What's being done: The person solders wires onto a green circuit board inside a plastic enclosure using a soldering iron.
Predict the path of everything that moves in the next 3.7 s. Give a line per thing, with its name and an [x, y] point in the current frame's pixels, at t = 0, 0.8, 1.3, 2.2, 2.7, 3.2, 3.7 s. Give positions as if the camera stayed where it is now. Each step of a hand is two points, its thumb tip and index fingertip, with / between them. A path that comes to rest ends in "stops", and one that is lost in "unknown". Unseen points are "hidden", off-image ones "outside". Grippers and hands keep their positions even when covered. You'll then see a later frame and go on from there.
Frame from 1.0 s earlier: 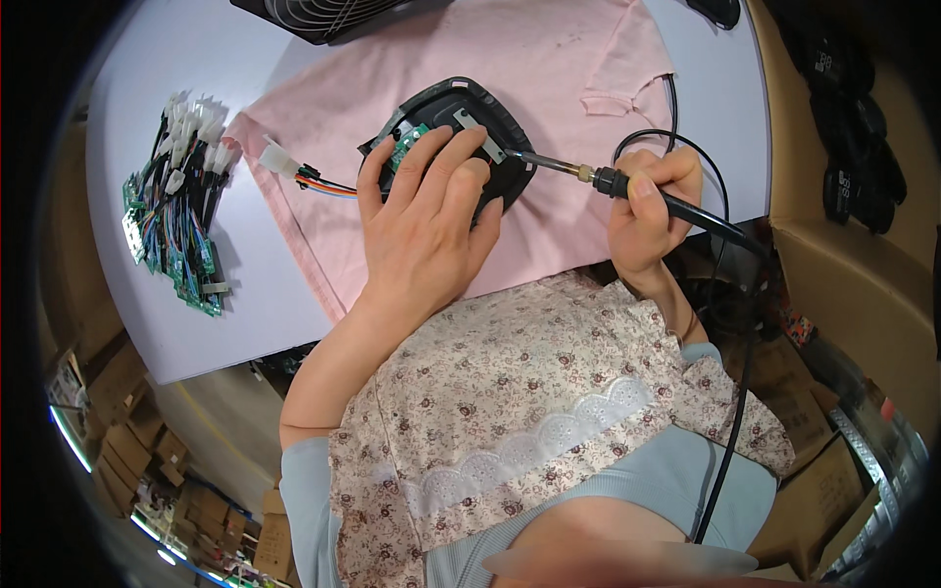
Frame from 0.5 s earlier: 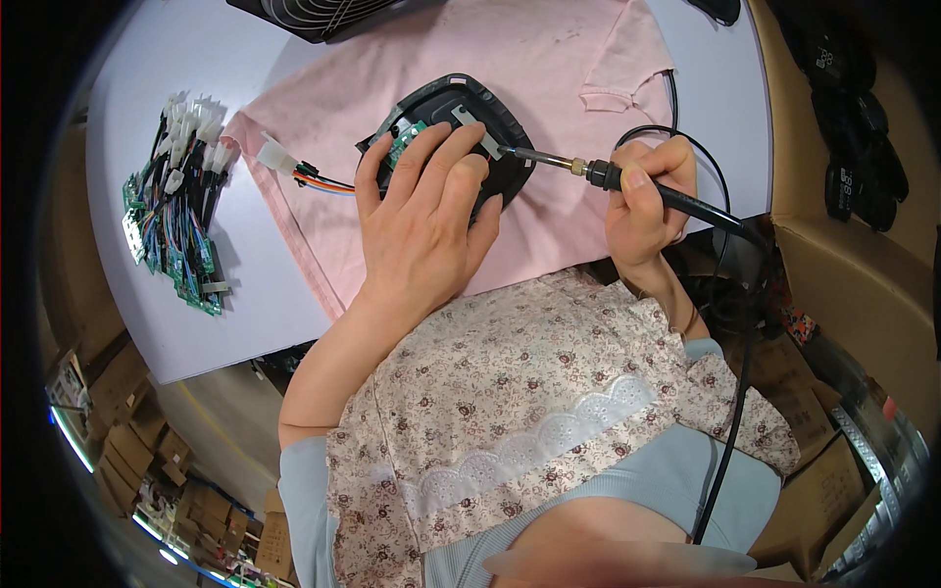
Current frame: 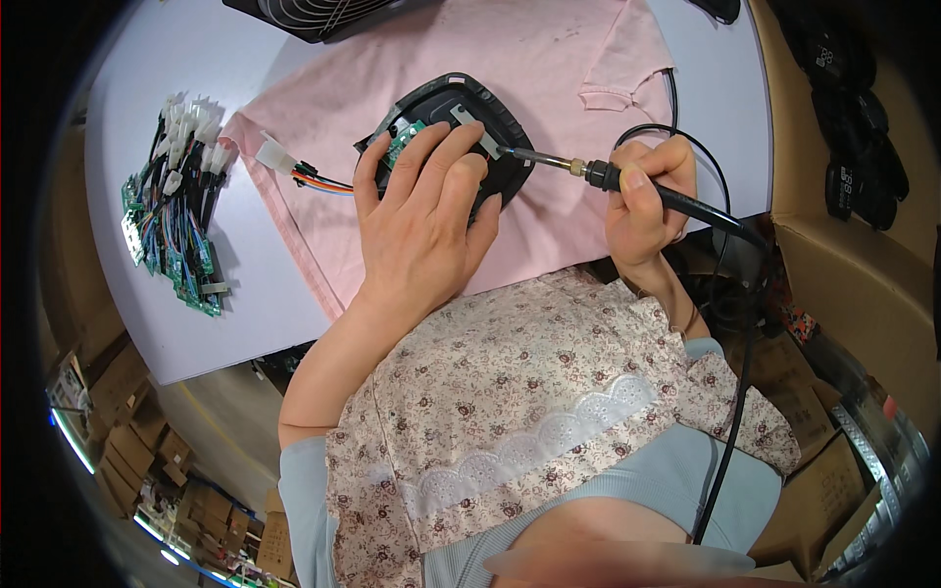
black-handled soldering iron: [612, 178] [603, 186] [602, 185] [694, 146] [772, 133] [781, 90] outside
right hand: [624, 163]/[641, 170] [619, 180]/[633, 180] [616, 171]/[631, 177] [722, 145]/[717, 143] [790, 139]/[759, 107] [759, 48]/[761, 43] outside

